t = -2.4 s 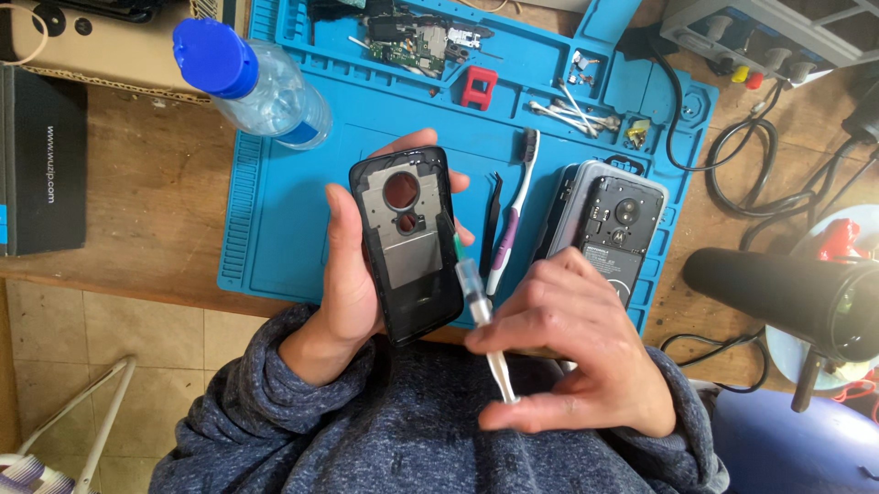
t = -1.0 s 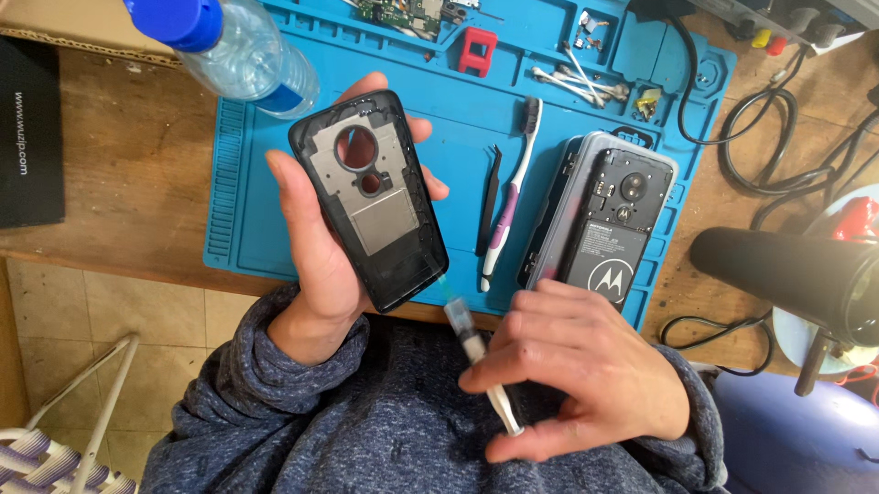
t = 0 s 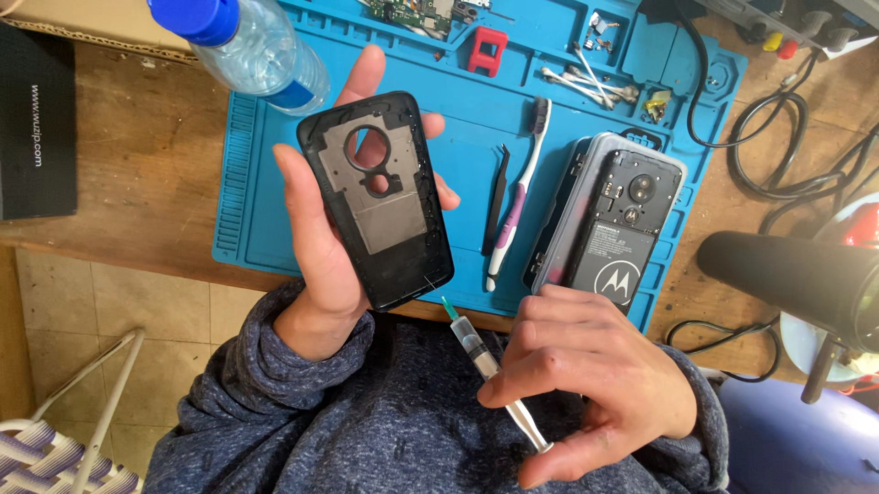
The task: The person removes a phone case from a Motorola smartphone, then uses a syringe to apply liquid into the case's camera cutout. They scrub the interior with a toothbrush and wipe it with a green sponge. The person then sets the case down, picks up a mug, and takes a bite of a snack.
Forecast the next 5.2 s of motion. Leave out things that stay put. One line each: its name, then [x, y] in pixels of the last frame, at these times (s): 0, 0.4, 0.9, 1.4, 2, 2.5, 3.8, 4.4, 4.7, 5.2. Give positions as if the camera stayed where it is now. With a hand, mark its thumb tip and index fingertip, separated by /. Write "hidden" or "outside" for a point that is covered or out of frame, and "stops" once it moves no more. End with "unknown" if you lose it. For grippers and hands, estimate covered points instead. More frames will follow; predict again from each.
black phone back case: [376, 200] [376, 199] [377, 202] [379, 196] [377, 189] [378, 190] [399, 204] [409, 214] [410, 215] [417, 222]
syringe with green needle hub: [482, 360] [484, 358] [484, 356] [485, 340] [468, 357] [474, 370] [461, 369] [439, 334] [452, 371] [451, 371]
left hand: [280, 153]/[373, 62] [277, 150]/[353, 52] [282, 152]/[374, 60] [281, 146]/[410, 94] [283, 134]/[406, 94] [284, 136]/[409, 100] [310, 133]/[434, 102] [323, 135]/[450, 104] [325, 137]/[453, 106] [335, 142]/[470, 119]
right hand: [527, 484]/[487, 403] [533, 482]/[488, 398] [533, 479]/[488, 396] [519, 458]/[495, 388] [515, 472]/[480, 398] [542, 478]/[493, 413] [534, 479]/[489, 410] [484, 447]/[459, 370] [523, 478]/[477, 416] [526, 477]/[473, 417]

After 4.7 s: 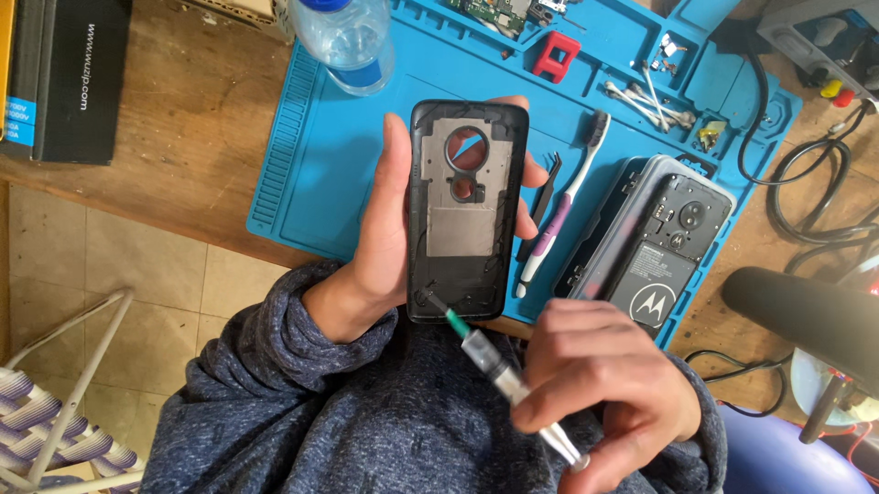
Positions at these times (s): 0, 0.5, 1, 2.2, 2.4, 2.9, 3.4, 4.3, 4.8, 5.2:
black phone back case: [464, 211] [472, 219] [480, 226] [486, 242] [485, 243] [482, 240] [478, 236] stops
syringe with green needle hub: [500, 373] [499, 374] [501, 368] [519, 302] [517, 336] [545, 319] [543, 319] [565, 329] [528, 314] [553, 308]
left hand: [396, 121]/[522, 107] [407, 127]/[538, 124] [418, 137]/[544, 134] [435, 155]/[563, 170] [431, 154]/[562, 171] [429, 151]/[555, 166] [422, 146]/[546, 152] [417, 144]/[539, 143] [421, 149]/[543, 150] [427, 140]/[543, 148]
right hand: [573, 490]/[520, 421] [578, 489]/[514, 422] [570, 488]/[514, 419] [551, 436]/[527, 355] [577, 474]/[532, 390] [592, 456]/[559, 367] [589, 455]/[556, 365] [613, 466]/[574, 376] [569, 450]/[536, 361] [582, 439]/[556, 349]

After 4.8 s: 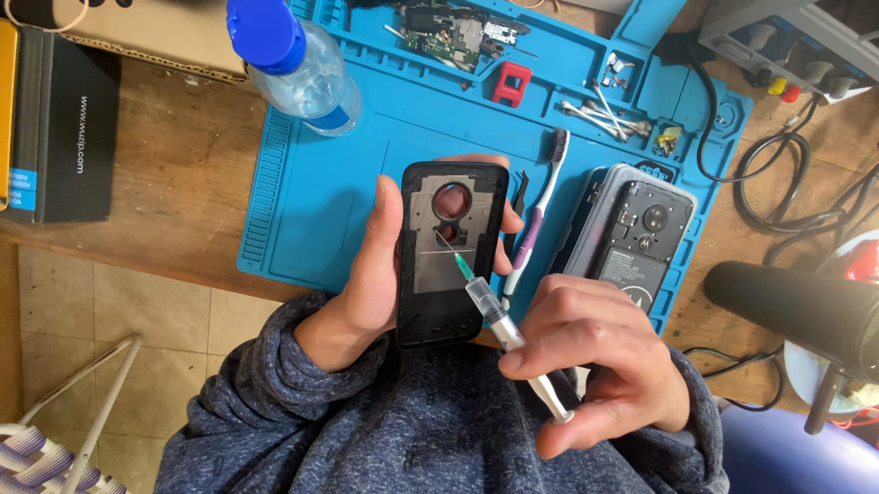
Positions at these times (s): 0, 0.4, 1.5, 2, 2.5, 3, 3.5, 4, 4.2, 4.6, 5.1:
black phone back case: [449, 254] [451, 250] [450, 249] [454, 258] [427, 229] [424, 229] [418, 224] [389, 216] [377, 220] [382, 230] [386, 239]
syringe with green needle hub: [500, 322] [522, 313] [528, 313] [497, 299] [508, 324] [499, 330] [507, 351] [584, 257] [510, 243] [456, 220] [456, 220]
left hand: [386, 178]/[504, 168] [393, 170]/[504, 166] [388, 176]/[503, 163] [397, 184]/[507, 172] [349, 162]/[464, 131] [347, 162]/[462, 131] [335, 160]/[454, 128] [299, 186]/[412, 119] [278, 197]/[397, 123] [283, 197]/[408, 135] [283, 202]/[409, 149]
right hand: [545, 449]/[511, 367] [559, 439]/[531, 354] [567, 439]/[536, 356] [537, 421]/[512, 343] [548, 442]/[521, 369] [537, 444]/[505, 374] [552, 461]/[515, 396] [547, 343]/[571, 275] [477, 308]/[493, 253] [525, 242]/[563, 218] [514, 217]/[557, 215]

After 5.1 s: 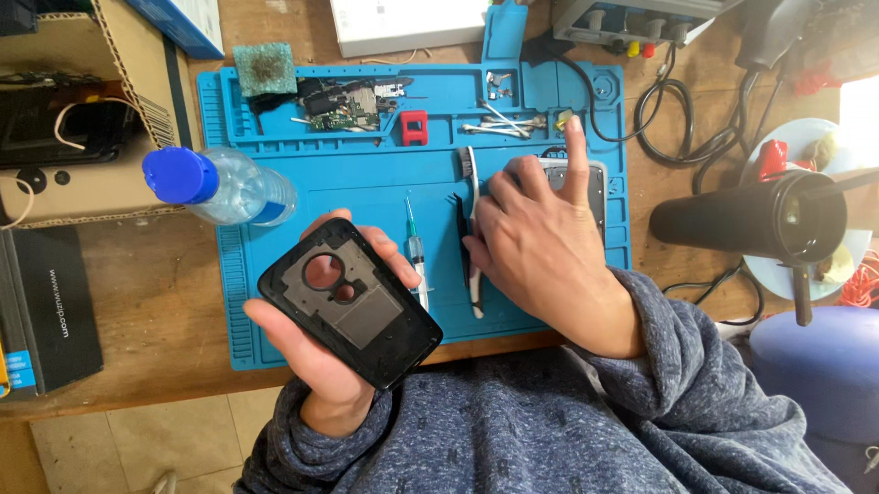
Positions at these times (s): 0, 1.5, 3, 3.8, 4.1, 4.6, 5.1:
black phone back case: [350, 303] [409, 256] [456, 267] [457, 277] [410, 260] [438, 282] [447, 286]
white and purple toothbrush: [474, 231] [504, 333] [510, 291] [511, 269] [494, 323] [458, 278] [471, 268]
left hand: [250, 306]/[344, 221] [316, 234]/[429, 172] [384, 227]/[460, 163] [389, 231]/[459, 171] [314, 264]/[357, 162] [358, 273]/[407, 186] [367, 257]/[430, 186]
right hand: [465, 239]/[500, 224] [516, 325]/[511, 324] [518, 288]/[529, 288] [530, 272]/[521, 263] [508, 335]/[501, 316] [477, 292]/[469, 271] [488, 268]/[482, 266]

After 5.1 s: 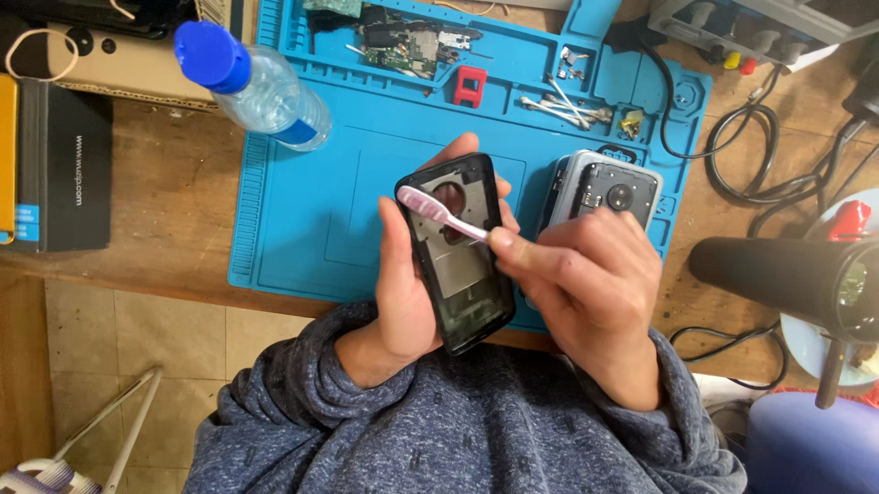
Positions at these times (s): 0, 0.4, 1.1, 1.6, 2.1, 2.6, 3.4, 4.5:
black phone back case: [457, 254] [443, 250] [441, 243] [408, 227] [376, 209] [413, 205] [453, 212] [414, 193]
white and purple toothbrush: [486, 236] [505, 226] [520, 225] [518, 245] [512, 277] [511, 319] [506, 310] [505, 310]
left hand: [383, 200]/[468, 145] [369, 203]/[450, 144] [374, 232]/[432, 151] [313, 207]/[393, 118] [265, 189]/[356, 85] [317, 152]/[432, 89] [374, 141]/[489, 106] [316, 153]/[426, 86]
right hand: [505, 246]/[498, 242] [514, 236]/[515, 231] [530, 239]/[532, 234] [532, 260]/[527, 247] [521, 299]/[519, 280] [531, 335]/[517, 316] [531, 315]/[508, 299] [527, 320]/[507, 306]

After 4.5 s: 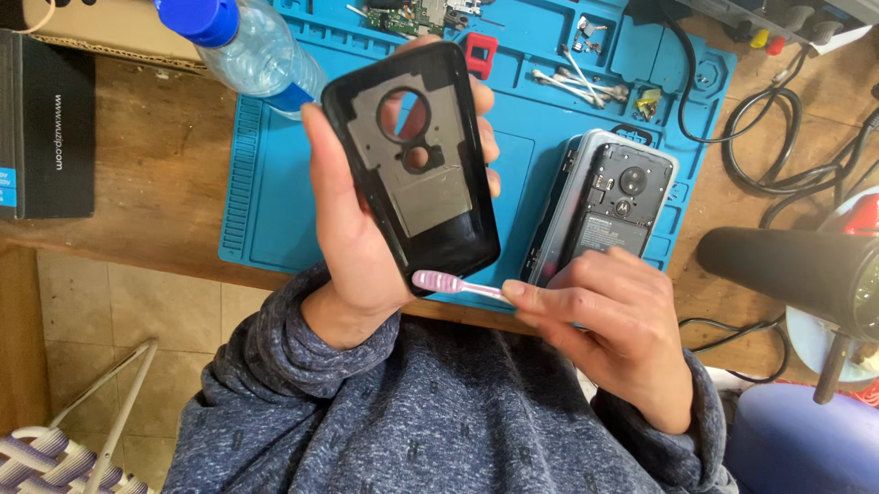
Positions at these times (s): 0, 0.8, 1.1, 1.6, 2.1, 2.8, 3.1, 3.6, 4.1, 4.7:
black phone back case: [415, 167] [372, 172] [382, 177] [409, 180] [469, 224] [477, 253] [472, 260] [452, 275] [478, 289] [462, 249]
white and purple toothbrush: [505, 295] [530, 268] [527, 255] [524, 254] [551, 213] [550, 200] [528, 220] [573, 219] [558, 244] [513, 301]
left hand: [309, 119]/[431, 51] [258, 170]/[362, 61] [273, 172]/[388, 81] [316, 161]/[415, 96] [401, 190]/[480, 119] [424, 170]/[533, 150] [424, 180]/[520, 160] [400, 195]/[497, 166] [437, 198]/[536, 185] [401, 164]/[511, 136]
right hand: [528, 306]/[508, 291] [539, 281]/[536, 268] [534, 270]/[537, 259] [534, 271]/[535, 252] [557, 234]/[572, 213] [564, 210]/[571, 197] [538, 233]/[543, 211] [581, 239]/[593, 223] [568, 263]/[575, 243] [522, 322]/[517, 295]

